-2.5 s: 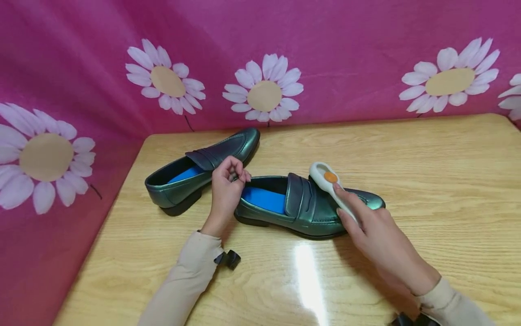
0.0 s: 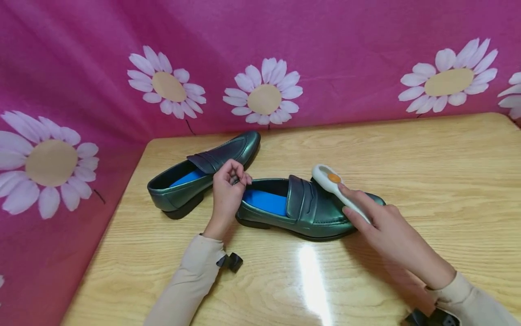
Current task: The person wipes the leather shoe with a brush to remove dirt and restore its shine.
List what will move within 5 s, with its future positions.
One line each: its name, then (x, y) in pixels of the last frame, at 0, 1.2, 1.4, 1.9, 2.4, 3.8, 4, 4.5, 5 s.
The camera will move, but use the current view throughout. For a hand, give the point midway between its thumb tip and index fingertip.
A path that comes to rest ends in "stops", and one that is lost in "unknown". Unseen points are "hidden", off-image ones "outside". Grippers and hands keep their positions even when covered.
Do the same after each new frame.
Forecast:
dark green leather loafer: (306, 210) (307, 210) (307, 210) (307, 210) (307, 210) (304, 206) (305, 201) (307, 197) (310, 203)
white shoe brush with orange button: (342, 195) (370, 198) (341, 193) (338, 189) (375, 200) (379, 191) (384, 186) (404, 188) (418, 211)
left hand: (249, 177) (248, 177) (248, 177) (248, 177) (248, 177) (237, 193) (236, 196) (239, 211) (243, 224)
right hand: (342, 195) (366, 199) (342, 193) (337, 189) (374, 201) (377, 195) (385, 192) (404, 196) (418, 216)

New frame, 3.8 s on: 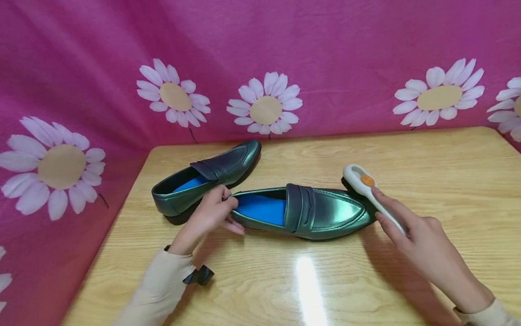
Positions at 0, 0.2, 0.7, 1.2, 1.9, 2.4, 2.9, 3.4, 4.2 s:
dark green leather loafer: (304, 212) (305, 207) (306, 203) (310, 209) (310, 209) (311, 209) (311, 211) (312, 220) (312, 223)
white shoe brush with orange button: (375, 197) (381, 192) (399, 194) (413, 216) (361, 214) (356, 204) (359, 204) (344, 223) (327, 236)
left hand: (239, 199) (237, 201) (240, 216) (244, 230) (250, 237) (249, 234) (248, 232) (245, 234) (244, 236)
right hand: (374, 202) (381, 199) (399, 202) (413, 221) (362, 219) (353, 214) (355, 212) (343, 232) (330, 246)

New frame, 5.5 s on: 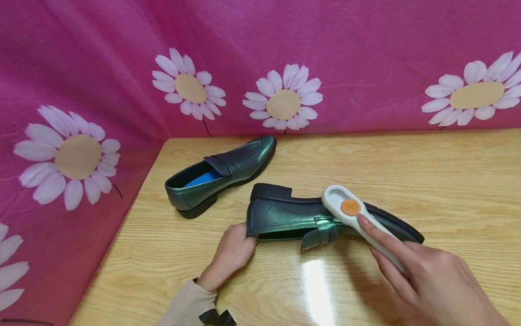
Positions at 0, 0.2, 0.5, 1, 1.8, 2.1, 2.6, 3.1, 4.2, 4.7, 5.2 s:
white shoe brush with orange button: (365, 227) (343, 245) (338, 249) (357, 229) (347, 234) (361, 224) (344, 242) (374, 216) (341, 236) (354, 226) (334, 241)
right hand: (359, 239) (345, 255) (343, 260) (355, 240) (348, 243) (362, 233) (346, 251) (367, 227) (342, 247) (354, 235) (340, 250)

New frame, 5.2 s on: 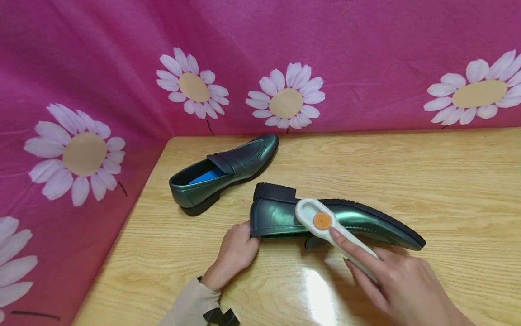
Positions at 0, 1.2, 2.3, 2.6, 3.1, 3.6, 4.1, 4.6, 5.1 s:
white shoe brush with orange button: (336, 237) (321, 252) (324, 232) (310, 240) (314, 226) (299, 233) (285, 252) (302, 230) (285, 242)
right hand: (342, 247) (323, 262) (327, 241) (311, 251) (311, 237) (300, 239) (291, 257) (305, 237) (289, 247)

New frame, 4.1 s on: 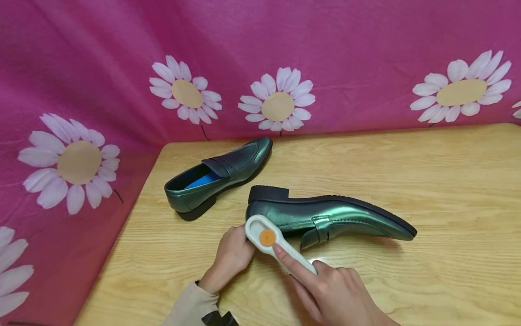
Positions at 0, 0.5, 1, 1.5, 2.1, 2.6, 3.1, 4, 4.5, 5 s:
white shoe brush with orange button: (280, 251) (296, 228) (279, 241) (305, 215) (304, 215) (286, 232) (282, 242) (285, 233) (272, 248) (273, 250)
right hand: (286, 255) (299, 235) (284, 246) (301, 225) (300, 222) (288, 240) (288, 248) (288, 240) (273, 254) (281, 252)

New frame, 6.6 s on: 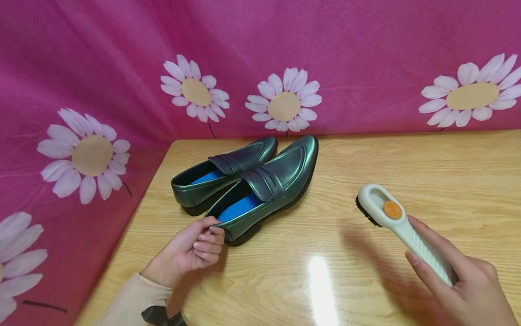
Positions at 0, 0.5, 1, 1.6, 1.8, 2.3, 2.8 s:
dark green leather loafer: (267, 190) (257, 192) (257, 192) (256, 193) (256, 193) (256, 193) hidden
white shoe brush with orange button: (403, 230) (398, 233) (398, 231) (422, 227) (429, 226) (426, 238) hidden
right hand: (408, 236) (405, 235) (403, 234) (429, 239) (439, 240) (433, 249) unknown

